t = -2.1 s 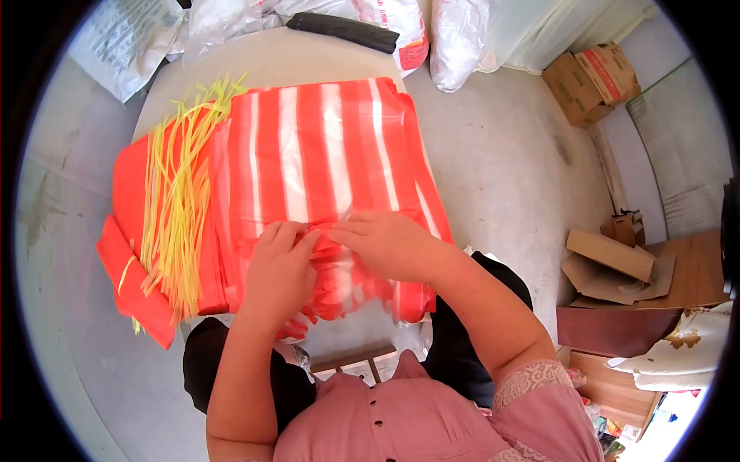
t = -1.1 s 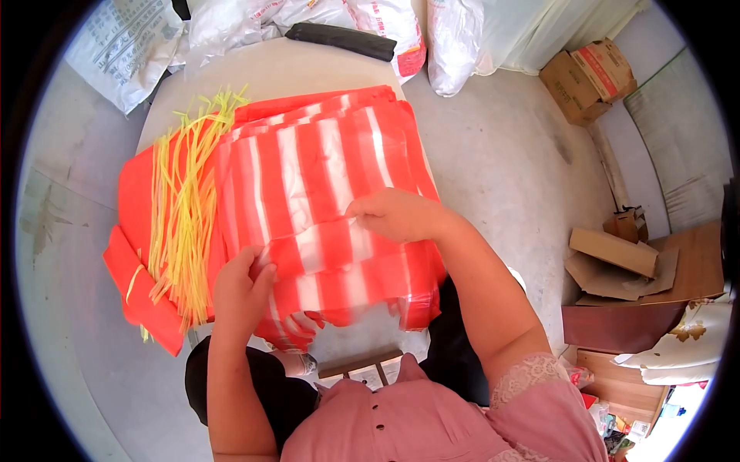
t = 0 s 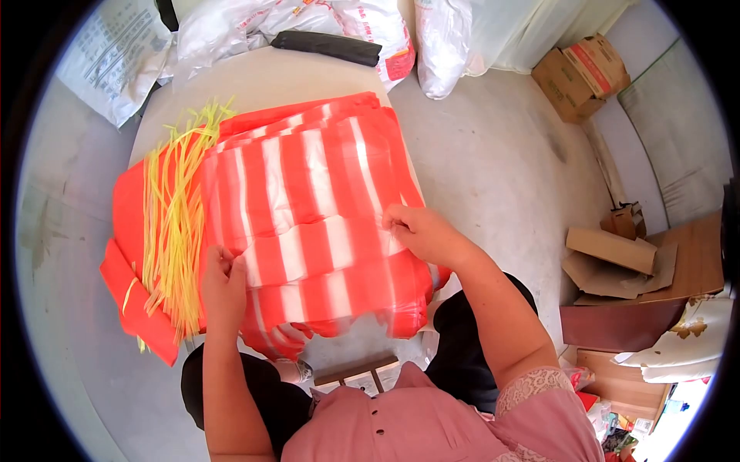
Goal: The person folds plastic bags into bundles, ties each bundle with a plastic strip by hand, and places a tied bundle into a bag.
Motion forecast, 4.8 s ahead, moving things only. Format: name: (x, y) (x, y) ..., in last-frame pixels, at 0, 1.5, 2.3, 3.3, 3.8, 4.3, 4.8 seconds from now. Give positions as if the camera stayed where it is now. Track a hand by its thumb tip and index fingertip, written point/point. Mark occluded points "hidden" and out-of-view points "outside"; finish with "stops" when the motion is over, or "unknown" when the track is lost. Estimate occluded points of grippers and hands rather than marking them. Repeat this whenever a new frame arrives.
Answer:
red and white striped plastic bag bundle: (310, 217) (301, 220) (302, 212) (304, 245) (303, 253) (300, 250) (309, 240)
left hand: (238, 259)/(230, 259) (239, 268)/(237, 266) (258, 286)/(264, 251) (256, 329)/(271, 304) (262, 336)/(276, 311) (263, 328)/(274, 306) (248, 280)/(252, 283)
right hand: (395, 227)/(391, 227) (314, 220)/(314, 216) (347, 259)/(323, 230) (349, 282)/(331, 268) (330, 232)/(319, 223) (361, 285)/(328, 250) (404, 247)/(385, 226)

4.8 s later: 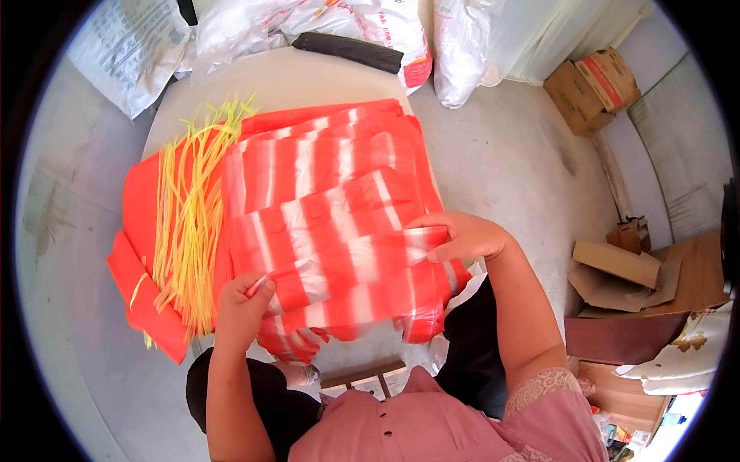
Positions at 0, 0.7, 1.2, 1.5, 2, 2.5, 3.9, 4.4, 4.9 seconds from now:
left hand: (270, 282)/(273, 285) (259, 284)/(244, 251) (256, 279)/(252, 254) (255, 278)/(256, 258) (255, 281)/(254, 259) (257, 284)/(252, 261) (308, 306)/(296, 257) (274, 312)/(275, 266) (253, 295)/(259, 269)
right hand: (428, 255)/(409, 233) (413, 218)/(405, 212) (412, 221)/(405, 214) (410, 218)/(403, 214) (407, 216)/(400, 212) (405, 218)/(398, 211) (375, 283)/(357, 226) (407, 263)/(385, 217) (426, 235)/(404, 216)

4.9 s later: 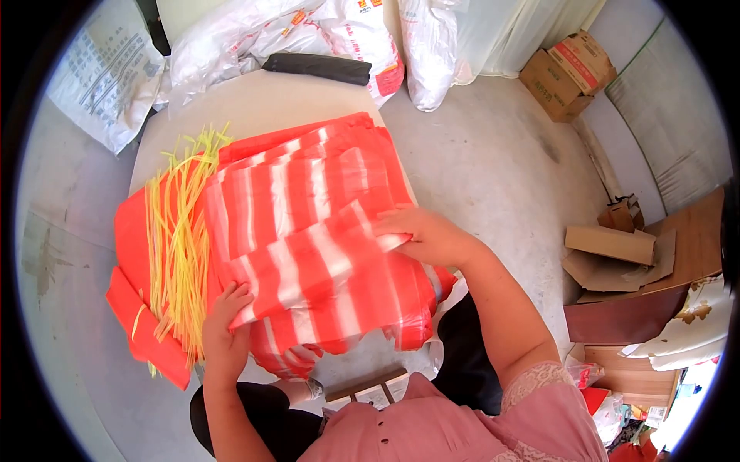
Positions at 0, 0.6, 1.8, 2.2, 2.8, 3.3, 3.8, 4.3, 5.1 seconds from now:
red and white striped plastic bag bundle: (314, 263) (309, 262) (315, 242) (327, 267) (315, 269) (318, 268) (321, 259) (321, 253) (324, 260)
left hand: (244, 318)/(246, 294) (267, 300)/(246, 263) (305, 299)/(307, 283) (328, 322)/(306, 285) (324, 323)/(288, 270) (312, 324)/(312, 280) (315, 329)/(320, 286) (316, 330)/(322, 290) (336, 338)/(324, 292)
right hand: (402, 245)/(378, 228) (351, 258)/(339, 225) (371, 191)/(400, 139) (350, 259)/(341, 211) (343, 292)/(330, 289) (323, 276)/(323, 273) (321, 207)/(316, 185) (316, 301)/(297, 277) (308, 231)/(308, 189)

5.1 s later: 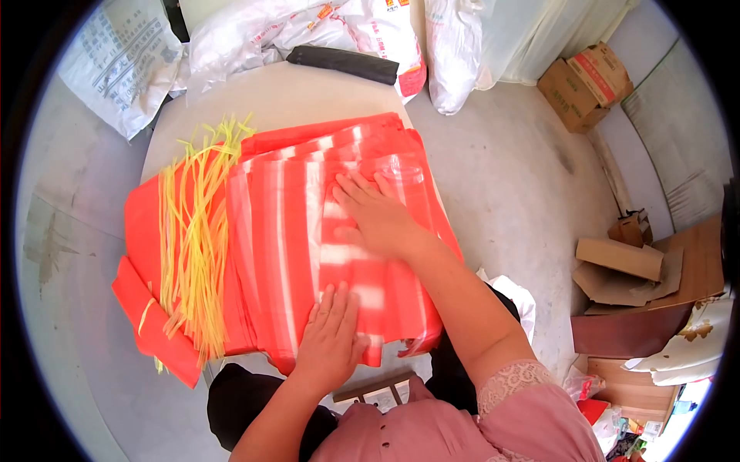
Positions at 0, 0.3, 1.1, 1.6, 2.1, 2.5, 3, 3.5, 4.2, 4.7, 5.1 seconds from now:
red and white striped plastic bag bundle: (354, 263) (351, 267) (331, 260) (335, 273) (331, 271) (320, 278) (295, 285) stops
yellow plastic tie strip: hidden hidden hidden hidden (221, 269) (266, 243) (246, 259) (345, 271) (268, 288) (262, 282) (261, 279)
left hand: (361, 343)/(353, 296) (377, 367)/(352, 301) (391, 370)/(379, 303) (234, 306)/(221, 288) (233, 306)/(222, 284) (297, 305)/(318, 292) (291, 318)/(265, 280) (287, 320)/(269, 275) (282, 314)/(274, 272) (251, 272)/(245, 247) (241, 285)/(242, 281)
right hand: (338, 232)/(338, 189) (350, 219)/(361, 173) (331, 273)/(341, 197) (325, 272)/(340, 192) (323, 267)/(343, 190) (310, 269)/(343, 218) (328, 286)/(326, 236) (368, 271)/(373, 268) (301, 301)/(283, 285) stops

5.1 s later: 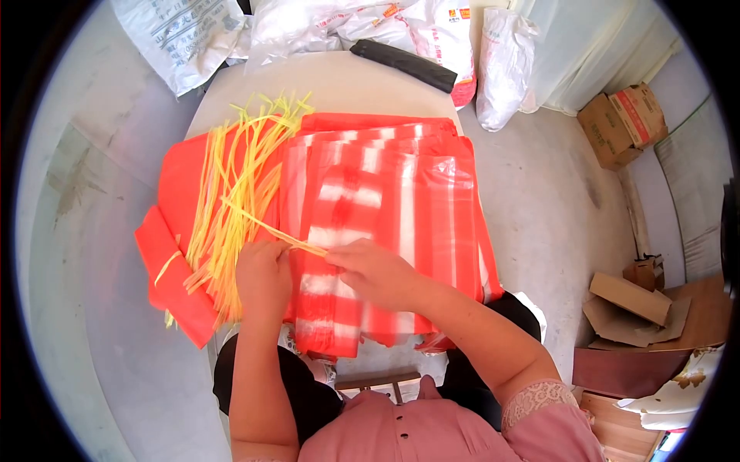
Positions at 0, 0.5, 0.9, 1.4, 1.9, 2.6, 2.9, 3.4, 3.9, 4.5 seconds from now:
yellow plastic tie strip: (308, 247) (311, 248) (304, 257) (332, 246) (338, 254) (330, 251) (334, 252) (332, 247) (335, 245) (318, 253)
left hand: (284, 250)/(285, 246) (303, 291)/(307, 273) (345, 289)/(350, 266) (325, 257)/(320, 253) (331, 259)/(328, 252) (314, 251)/(311, 243) (302, 259)/(302, 248) (303, 265)/(302, 266) (307, 262)/(294, 278) (309, 264)/(299, 280)
right hand: (342, 276)/(329, 257) (343, 273)/(331, 253) (337, 275)/(327, 262) (343, 263)/(338, 248) (359, 257)/(346, 248) (346, 252)/(341, 244) (364, 252)/(359, 242) (361, 233)/(352, 226) (360, 228)/(365, 239) (329, 257)/(338, 254)

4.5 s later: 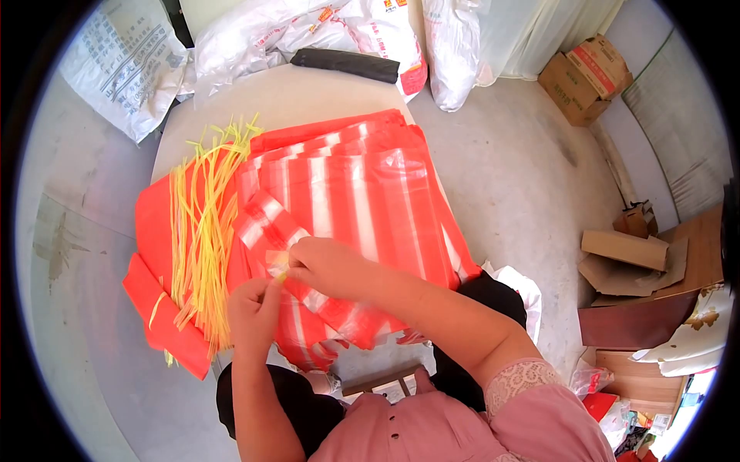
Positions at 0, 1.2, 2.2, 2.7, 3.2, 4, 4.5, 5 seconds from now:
red and white striped plastic bag bundle: (304, 271) (305, 276) (307, 273) (311, 272) (280, 271) (314, 265) (394, 290) (511, 355)
yellow plastic tie strip: (281, 270) (281, 258) (292, 261) (292, 262) (265, 254) (302, 251) (387, 276) (512, 344)
left hand: (274, 282)/(269, 299) (284, 259)/(287, 268) (288, 271)/(287, 272) (264, 271)/(257, 271) (267, 283)/(273, 271) (302, 274)/(289, 258) (370, 308)/(352, 280) (498, 366)/(497, 344)
right hand: (292, 272)/(301, 267) (298, 268)/(294, 257) (301, 267)/(291, 251) (328, 257)/(319, 237) (315, 270)/(286, 246) (326, 235)/(316, 241) (423, 265)/(402, 261) (532, 342)/(516, 336)

